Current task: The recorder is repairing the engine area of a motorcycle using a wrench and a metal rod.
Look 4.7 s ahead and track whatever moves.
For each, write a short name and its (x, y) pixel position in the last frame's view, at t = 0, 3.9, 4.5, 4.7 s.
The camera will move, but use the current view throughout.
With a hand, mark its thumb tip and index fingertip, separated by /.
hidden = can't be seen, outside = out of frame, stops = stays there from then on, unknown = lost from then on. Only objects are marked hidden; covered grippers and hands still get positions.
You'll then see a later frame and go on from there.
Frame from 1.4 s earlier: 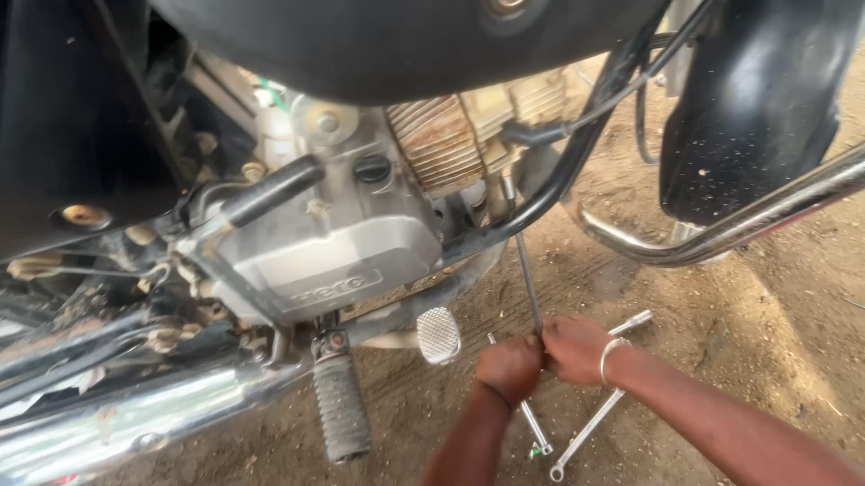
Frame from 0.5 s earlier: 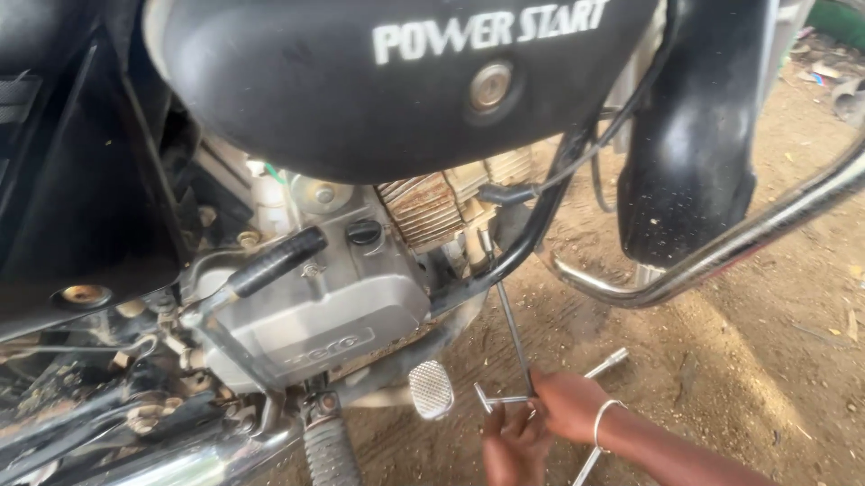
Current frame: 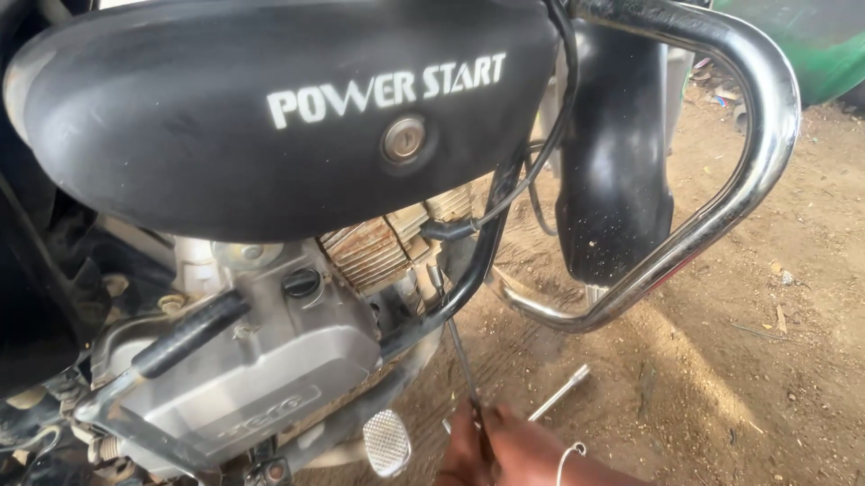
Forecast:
T-handle socket wrench: (457, 346) (486, 359) (471, 344) (478, 347)
right hand: (498, 467)/(489, 421) (522, 444)/(492, 397) (482, 405)/(485, 407) (484, 398)/(482, 402)

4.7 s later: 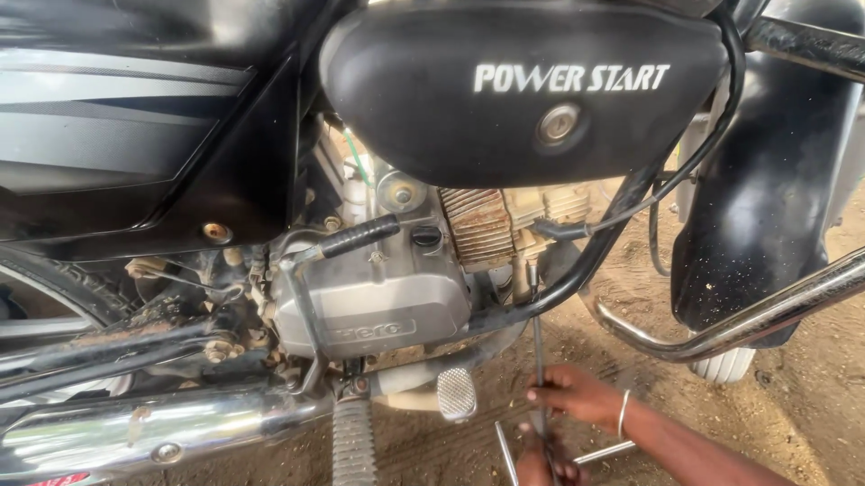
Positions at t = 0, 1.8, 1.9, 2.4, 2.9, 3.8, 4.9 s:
left hand: (528, 429)/(559, 436) (524, 436)/(547, 452) (521, 419)/(546, 435) (548, 424)/(556, 426) (546, 435)/(548, 434) (519, 410)/(554, 424) (547, 443)/(563, 455)
right hand: (531, 396)/(528, 401) (537, 355)/(522, 353) (543, 358)/(527, 356) (542, 358)/(530, 357) (546, 354)/(534, 355) (546, 357)/(534, 358) (541, 382)/(554, 383)

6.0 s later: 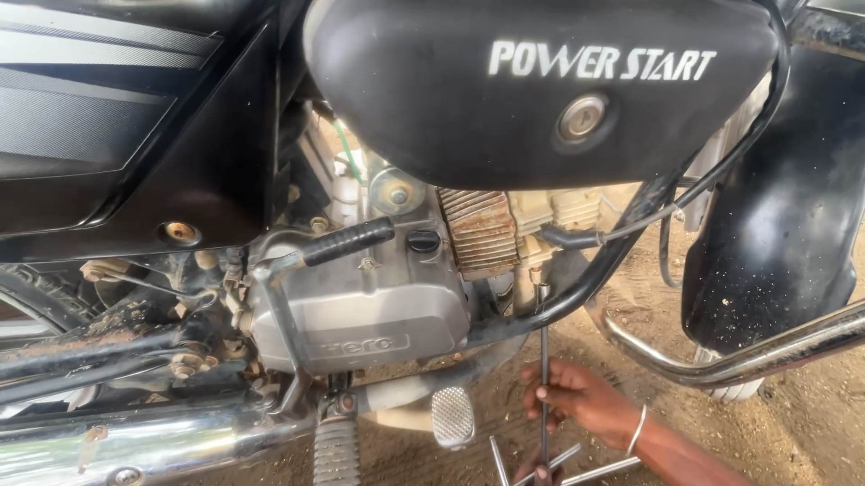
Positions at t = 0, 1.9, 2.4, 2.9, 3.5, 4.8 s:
T-handle socket wrench: (543, 370) (538, 379) (539, 378) (556, 384) (609, 440) (626, 416)
right hand: (539, 391)/(524, 381) (529, 373)/(526, 378) (529, 363)/(521, 361) (545, 373)/(536, 377) (570, 399)/(574, 418) (560, 333)/(573, 337)

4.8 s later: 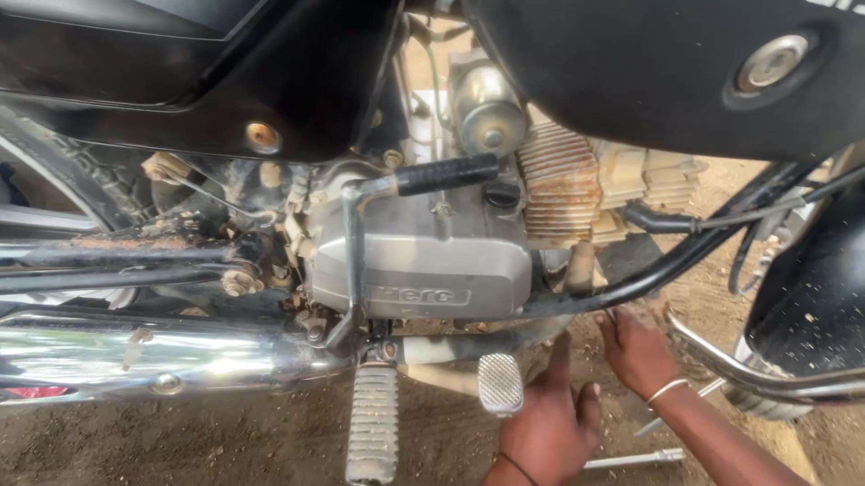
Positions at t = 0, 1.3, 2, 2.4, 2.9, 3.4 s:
T-handle socket wrench: (680, 405) hidden (581, 382) (557, 373) (554, 345) (565, 349)
left hand: (592, 391)/(557, 336) (554, 359)/(524, 315) (562, 380)/(541, 338) (537, 457)/(506, 405) (530, 428)/(514, 431) (553, 427)/(537, 435)
right hand: (601, 318)/(611, 325) (577, 304)/(576, 299) (539, 316)/(528, 318) (537, 328)/(535, 334) (532, 380)/(528, 401) (551, 398)/(560, 404)

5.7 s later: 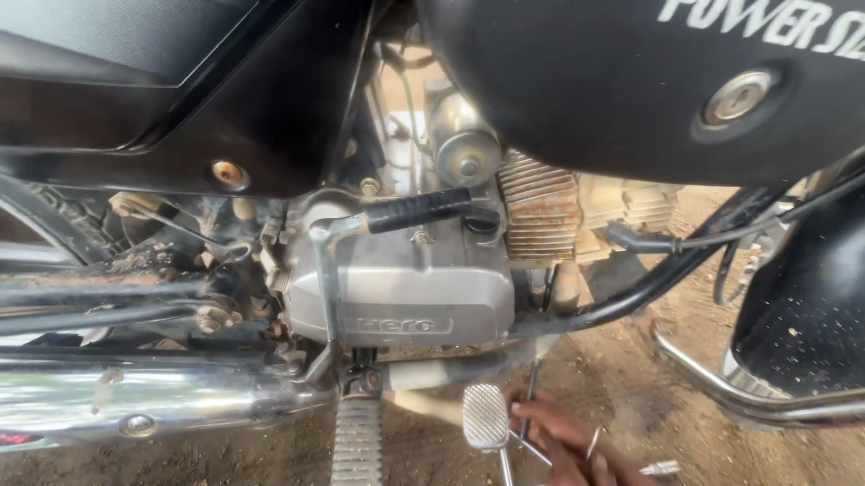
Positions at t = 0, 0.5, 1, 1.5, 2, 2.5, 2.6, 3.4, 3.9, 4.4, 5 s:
right hand: (511, 402)/(503, 403) (528, 390)/(508, 380) (529, 433)/(530, 420) (530, 437)/(542, 438) (529, 443)/(535, 444) (525, 433)/(538, 426) (529, 430)/(543, 420) (558, 378)/(549, 406) (521, 416)/(493, 448) (529, 441)/(534, 432) (516, 445)/(536, 441)

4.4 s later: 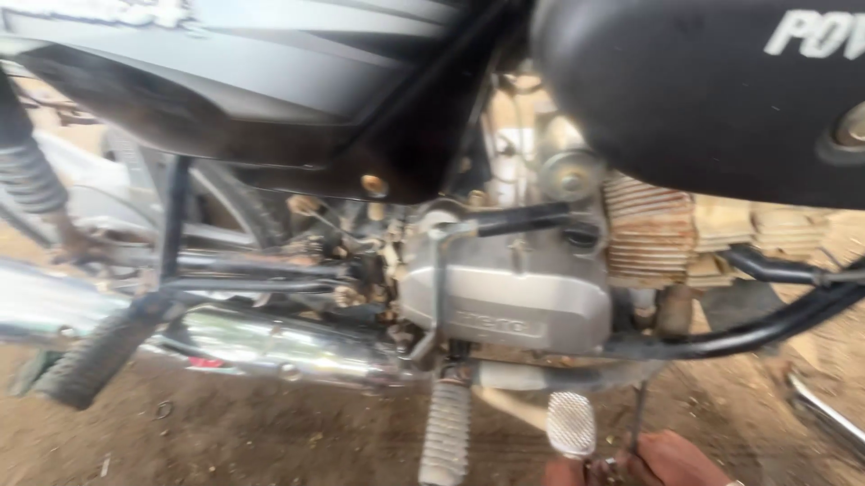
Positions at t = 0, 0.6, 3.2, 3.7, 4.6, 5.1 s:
T-handle socket wrench: (639, 398) (629, 390) hidden hidden (616, 393) (624, 400)
left hand: (596, 459)/(590, 445) (575, 446)/(587, 456) unknown

